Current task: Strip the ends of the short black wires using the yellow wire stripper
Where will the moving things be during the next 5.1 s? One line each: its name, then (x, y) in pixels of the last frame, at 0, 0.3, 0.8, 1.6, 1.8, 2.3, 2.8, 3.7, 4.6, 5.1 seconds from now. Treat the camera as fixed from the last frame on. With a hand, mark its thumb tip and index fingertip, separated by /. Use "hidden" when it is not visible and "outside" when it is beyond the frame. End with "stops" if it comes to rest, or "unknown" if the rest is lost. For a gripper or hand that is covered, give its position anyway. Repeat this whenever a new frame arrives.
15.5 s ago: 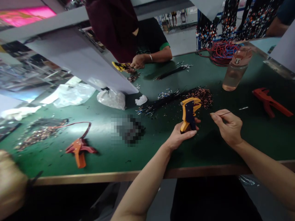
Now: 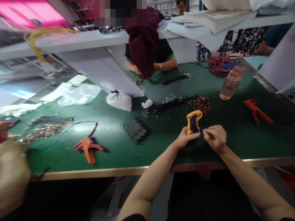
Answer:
yellow and navy wire stripper: (193, 122) (193, 122) (194, 123) (192, 123) (195, 125) (197, 128) (196, 128) (188, 121) (195, 126) (196, 128)
short black wire: (215, 136) (216, 135) (215, 135) (224, 122) (222, 122) (219, 122) (218, 122) (223, 124) (222, 121) (221, 121)
left hand: (200, 135)/(199, 131) (200, 135)/(199, 131) (201, 135)/(199, 133) (196, 137)/(200, 132) (198, 141)/(202, 136) (199, 143)/(202, 138) (201, 142)/(199, 140) (195, 134)/(197, 128) (197, 142)/(204, 133) (198, 143)/(202, 137)
right hand: (204, 131)/(203, 133) (205, 131)/(204, 133) (204, 131)/(204, 133) (217, 121)/(216, 124) (216, 122)/(215, 125) (213, 122)/(214, 125) (212, 122)/(213, 126) (213, 122)/(213, 126) (216, 120)/(216, 123) (215, 121)/(216, 124)

